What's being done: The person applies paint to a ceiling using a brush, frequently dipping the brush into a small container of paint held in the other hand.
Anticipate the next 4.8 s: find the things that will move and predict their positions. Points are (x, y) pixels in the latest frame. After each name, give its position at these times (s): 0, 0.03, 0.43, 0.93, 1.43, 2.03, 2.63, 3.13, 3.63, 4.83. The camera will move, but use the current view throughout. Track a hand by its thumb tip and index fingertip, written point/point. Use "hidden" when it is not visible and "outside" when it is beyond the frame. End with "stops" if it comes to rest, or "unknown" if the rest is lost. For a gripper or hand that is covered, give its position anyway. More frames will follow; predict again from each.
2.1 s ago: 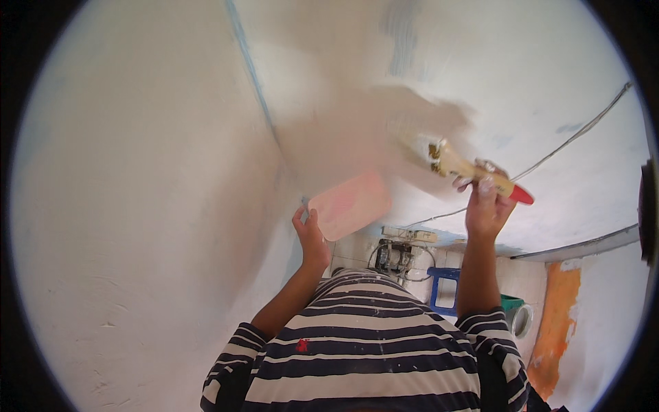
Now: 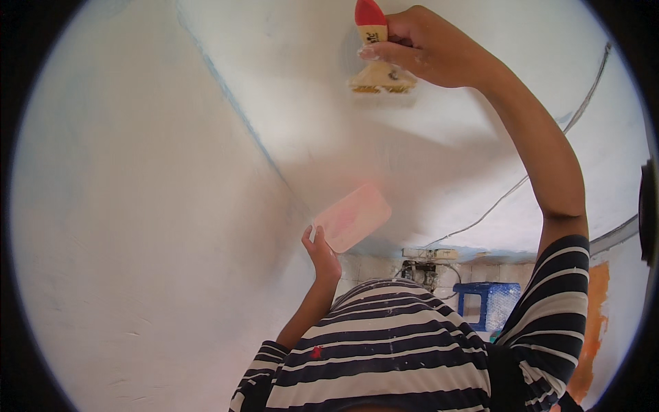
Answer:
wooden paintbrush with red tip: (379, 64) (376, 70) (377, 68) (379, 87) (383, 73) (387, 62) (409, 219) (379, 256) (368, 254) (419, 229)
pink plastic paint container: (352, 217) (352, 218) (350, 213) (358, 228) (359, 228) (362, 237) (345, 240) (336, 232) (330, 240) (344, 253)
left hand: (319, 229)/(313, 225) (318, 228)/(312, 225) (317, 224)/(313, 222) (326, 237)/(322, 235) (327, 239)/(319, 238) (329, 241)/(321, 241) (315, 251)/(305, 245) (306, 252)/(288, 234) (319, 271)/(277, 251) (307, 263)/(308, 255)
right hand: (364, 54)/(384, 60) (360, 54)/(377, 61) (360, 63)/(394, 64) (384, 93)/(404, 92) (377, 65)/(396, 62) (383, 45)/(409, 52) (426, 222)/(423, 210) (389, 273)/(390, 263) (381, 271)/(380, 261) (424, 241)/(431, 231)

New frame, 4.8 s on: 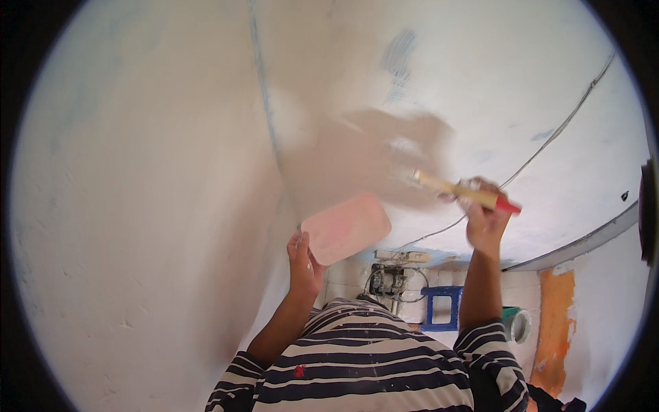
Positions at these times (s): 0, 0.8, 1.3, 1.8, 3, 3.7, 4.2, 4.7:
wooden paintbrush with red tip: (451, 188) (451, 31) (444, 49) (460, 40) (474, 30) (483, 42) (483, 36) (493, 40)
pink plastic paint container: (346, 229) (345, 229) (342, 233) (338, 237) (341, 234) (339, 231) (356, 211) (366, 221)
left hand: (306, 237)/(302, 231) (304, 236)/(303, 234) (303, 241)/(300, 236) (298, 245)/(295, 241) (302, 242)/(298, 236) (297, 241)/(304, 235) (320, 217)/(314, 214) (331, 226)/(341, 219)
right hand: (457, 199)/(462, 191) (466, 13)/(467, 21) (451, 34)/(455, 42) (478, 24)/(477, 31) (492, 10)/(493, 23) (507, 26)/(500, 31) (501, 30)/(496, 28) (508, 36)/(502, 33)

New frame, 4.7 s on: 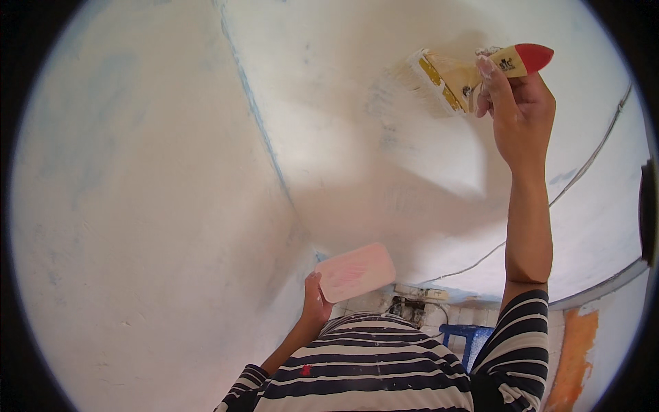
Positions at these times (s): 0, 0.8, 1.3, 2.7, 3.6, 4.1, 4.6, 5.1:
wooden paintbrush with red tip: (463, 76) (437, 102) (437, 136) (438, 134) (465, 157) (482, 181) (481, 238) (492, 285)
pink plastic paint container: (355, 272) (353, 272) (349, 274) (342, 275) (349, 281) (347, 279) (363, 283) (422, 292)
left hand: (320, 274)/(332, 267) (316, 275)/(326, 270) (312, 278)/(318, 272) (306, 273)/(307, 268) (314, 276)/(312, 270) (312, 276)/(310, 268) (327, 277)/(326, 270) (391, 291)/(385, 275)
right hand: (482, 66)/(477, 62) (447, 95)/(444, 88) (458, 141)/(459, 139) (471, 156)/(472, 148) (492, 180)/(490, 173) (503, 202)/(504, 196) (506, 256)/(503, 245) (514, 292)/(514, 287)

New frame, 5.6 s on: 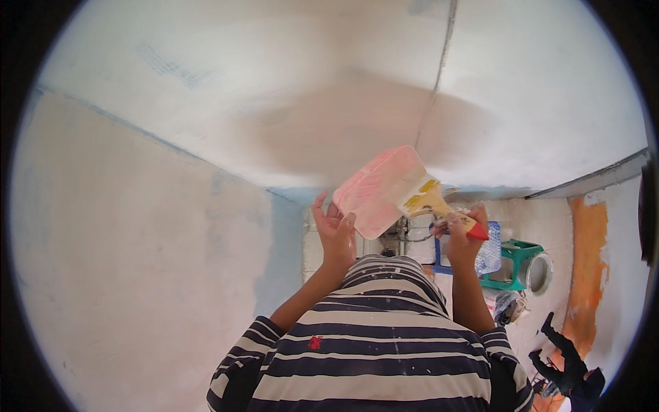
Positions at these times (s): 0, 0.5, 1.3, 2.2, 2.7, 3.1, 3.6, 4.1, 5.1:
wooden paintbrush with red tip: (432, 202) (433, 205) (494, 84) (465, 64) (488, 60) (474, 47) (485, 45) (506, 59) (399, 213)
pink plastic paint container: (379, 191) (391, 198) (377, 189) (366, 190) (367, 189) (367, 191) (378, 193) (379, 195) (335, 196)
left hand: (350, 215)/(326, 192) (366, 228)/(333, 199) (344, 207)/(330, 199) (337, 210)/(322, 205) (337, 206)/(324, 202) (339, 209)/(327, 205) (345, 207)/(336, 202) (344, 207)/(336, 200) (300, 200)/(307, 186)
right hand: (453, 213)/(462, 216) (448, 215)/(459, 220) (523, 126)/(534, 128) (490, 101)/(500, 104) (512, 103)/(524, 113) (508, 85)/(522, 91) (513, 75)/(525, 77) (541, 100)/(548, 98) (433, 232)/(441, 224)

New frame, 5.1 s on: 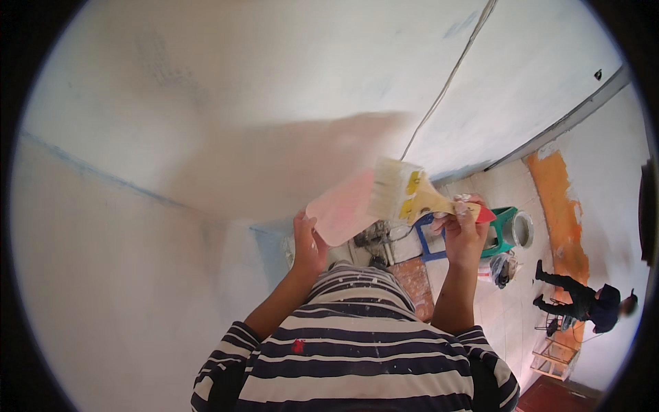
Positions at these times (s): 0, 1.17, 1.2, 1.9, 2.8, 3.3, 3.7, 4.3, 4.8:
wooden paintbrush with red tip: (426, 199) (370, 216) (375, 214) (416, 117) (414, 123) (412, 131) (435, 127) (430, 152) (447, 190)
pink plastic paint container: (345, 207) (336, 207) (335, 207) (318, 220) (323, 221) (326, 220) (322, 219) (355, 207) (404, 179)
left hand: (313, 219)/(313, 204) (297, 229)/(285, 207) (297, 229)/(285, 208) (287, 237)/(281, 228) (292, 236)/(286, 228) (293, 236)/(288, 229) (290, 236)/(286, 227) (326, 225)/(318, 216) (388, 212)/(358, 192)
right hand: (460, 205)/(462, 197) (398, 226)/(403, 217) (404, 225)/(408, 215) (440, 143)/(437, 130) (439, 145)/(432, 132) (441, 153)/(433, 139) (460, 155)/(452, 138) (460, 162)/(453, 152) (464, 199)/(470, 196)

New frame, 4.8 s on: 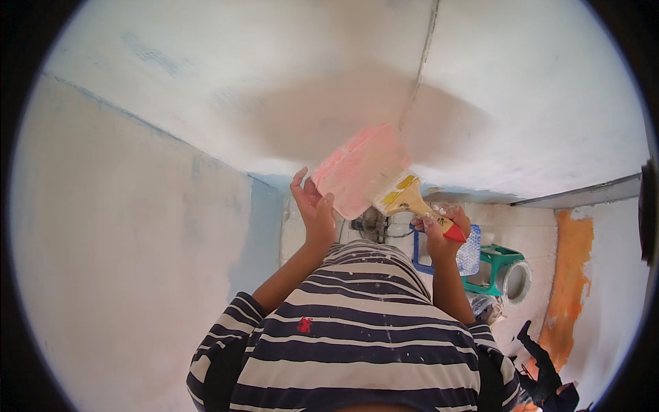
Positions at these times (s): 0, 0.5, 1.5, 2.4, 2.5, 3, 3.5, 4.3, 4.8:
wooden paintbrush with red tip: (410, 199) (425, 205) (428, 192) (400, 100) (402, 104) (401, 120) (387, 111) (398, 126) (484, 57)
pink plastic paint container: (361, 170) (380, 192) (360, 192) (315, 182) (319, 182) (315, 179) (306, 177) (313, 179) (322, 184)
left hand: (329, 198)/(308, 169) (357, 228)/(316, 201) (349, 220)/(313, 205) (281, 193)/(273, 189) (288, 191)/(280, 185) (283, 181)/(277, 175) (277, 181)/(264, 169) (283, 184)/(273, 171) (290, 184)/(281, 172)
right hand: (427, 216)/(437, 215) (431, 223)/(449, 222) (456, 203)/(465, 199) (422, 125)/(422, 113) (423, 132)/(421, 116) (419, 150)/(419, 135) (408, 142)/(409, 124) (422, 153)/(424, 139) (526, 107)/(520, 85)

